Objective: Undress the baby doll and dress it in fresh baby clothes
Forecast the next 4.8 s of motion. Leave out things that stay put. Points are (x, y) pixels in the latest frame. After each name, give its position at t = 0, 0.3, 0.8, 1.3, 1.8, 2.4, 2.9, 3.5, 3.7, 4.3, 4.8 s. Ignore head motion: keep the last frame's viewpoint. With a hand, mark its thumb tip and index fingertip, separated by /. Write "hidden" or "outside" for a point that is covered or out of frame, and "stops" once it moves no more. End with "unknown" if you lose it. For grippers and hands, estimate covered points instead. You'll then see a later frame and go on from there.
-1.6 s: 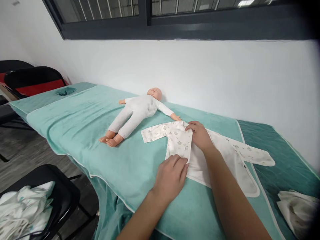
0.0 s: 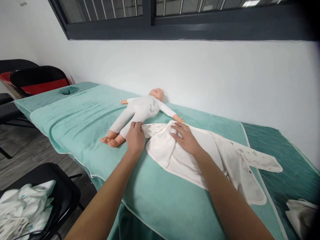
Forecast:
white patterned baby shirt: (202, 155) (202, 155) (202, 156) (201, 156) (201, 157) (198, 159) (199, 158) (197, 157) stops
left hand: (140, 128)/(144, 125) (152, 136)/(155, 133) (166, 155)/(165, 144) (160, 149)/(160, 140) (149, 147)/(153, 145) (165, 163)/(166, 164) (170, 170)/(165, 171) (163, 158)/(164, 154) (171, 157)/(166, 151) (165, 148)/(163, 152) (164, 148)/(162, 155)
right hand: (173, 134)/(171, 128) (170, 138)/(170, 127) (175, 132)/(176, 125) (178, 133)/(179, 126) (170, 150)/(176, 139) (187, 192)/(185, 175) (216, 195)/(222, 200) (231, 190)/(237, 183) (238, 190)/(239, 184) (247, 190)/(245, 189) (241, 192)/(240, 183)

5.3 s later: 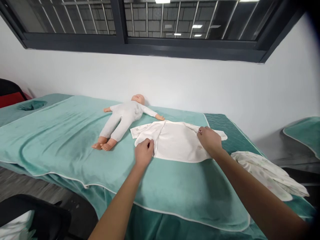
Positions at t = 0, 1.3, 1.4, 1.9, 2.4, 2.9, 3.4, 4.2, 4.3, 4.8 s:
white patterned baby shirt: (177, 141) (173, 139) (173, 139) (173, 139) (173, 139) (163, 146) (165, 144) stops
baby doll: (126, 113) (133, 113) (145, 111) (182, 130) (182, 129) (180, 137) (186, 137) (189, 139) (190, 138) (189, 136)
left hand: (152, 140)/(151, 148) (125, 112)/(129, 116) (137, 112)/(141, 115) (180, 131)/(175, 127) (169, 131)/(173, 133) (162, 131)/(163, 129) (153, 123)/(153, 124) (159, 126)/(161, 127) (153, 124)/(154, 123) (152, 125)/(150, 125)
right hand: (200, 132)/(199, 133) (138, 98)/(144, 98) (149, 95)/(157, 95) (185, 109)/(189, 107) (183, 106)/(188, 104) (155, 123)/(156, 119) (158, 121)/(161, 119) (160, 123)/(162, 121) (161, 118)/(163, 118) (205, 122)/(204, 126)

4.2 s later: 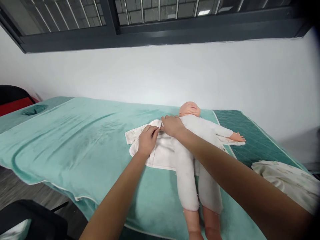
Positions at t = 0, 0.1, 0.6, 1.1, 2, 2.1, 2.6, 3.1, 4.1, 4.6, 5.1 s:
white patterned baby shirt: (167, 151) (168, 150) (167, 148) (168, 148) (183, 131) (182, 130) (176, 135) (176, 136) (203, 149) (192, 150) (194, 143)
baby doll: (195, 145) (195, 145) (194, 141) (191, 137) (181, 145) (181, 145) (181, 145) (181, 145) (170, 144) stops
left hand: (157, 130)/(160, 130) (150, 127)/(152, 126) (150, 128)/(148, 128) (168, 125)/(167, 126) (199, 134)/(200, 134) (207, 146)/(214, 141) (171, 158)/(172, 157) (178, 160)/(181, 156) (205, 129)/(211, 125) (205, 127)/(209, 122) (205, 130)/(204, 129)
right hand: (159, 126)/(162, 122) (160, 120)/(163, 119) (215, 123)/(215, 127) (210, 122)/(204, 121) (196, 132)/(192, 123) (196, 132)/(192, 123) (195, 133)/(192, 124) (195, 133)/(192, 124) (205, 136)/(194, 126) (207, 134)/(211, 136) unknown

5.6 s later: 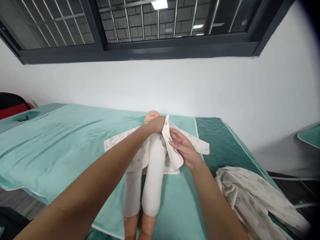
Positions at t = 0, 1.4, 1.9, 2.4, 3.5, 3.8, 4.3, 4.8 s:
white patterned baby shirt: (165, 143) (148, 149) (148, 149) (148, 149) (157, 137) stops
baby doll: (148, 152) (147, 159) (147, 159) (147, 159) (156, 147) (155, 147) (154, 147) (149, 146)
left hand: (171, 129)/(168, 130) (119, 164)/(124, 162) (119, 165)/(124, 162) (123, 157)/(125, 159) (137, 130)/(141, 133) (125, 132)/(123, 134) (129, 135)/(127, 129) (134, 141)/(135, 136)

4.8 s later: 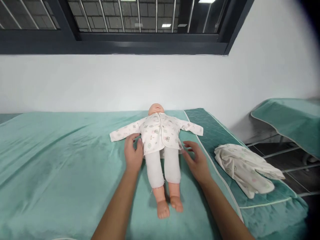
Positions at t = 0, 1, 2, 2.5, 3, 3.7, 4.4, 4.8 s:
white patterned baby pants: (244, 168) (244, 168) (245, 168) outside hidden hidden hidden hidden
left hand: (139, 141)/(140, 136) (121, 149)/(124, 153) (149, 168)/(150, 160) (178, 208)/(182, 196) (173, 195)/(180, 180) unknown
right hand: (183, 149)/(183, 142) (202, 143)/(197, 147) (271, 172)/(272, 172) outside unknown

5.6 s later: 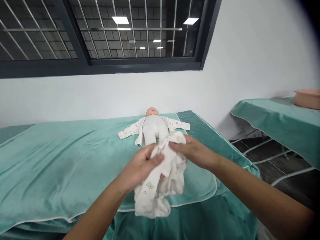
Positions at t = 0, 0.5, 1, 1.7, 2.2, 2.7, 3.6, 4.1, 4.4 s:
white patterned baby pants: (160, 175) (159, 161) (159, 169) (167, 179) (167, 178) (168, 168) (167, 159) (167, 160) (165, 154)
left hand: (168, 156)/(169, 156) (155, 140)/(157, 136) (154, 151)/(158, 145) (167, 162)/(166, 163) (172, 163)/(170, 160) (169, 163)/(171, 150) (167, 143)/(167, 139) (169, 148)/(168, 142) (162, 138)/(163, 135)
right hand: (168, 146)/(164, 149) (161, 150)/(157, 149) (161, 172)/(155, 168) (171, 164)/(169, 162) (175, 159)/(172, 155) unknown

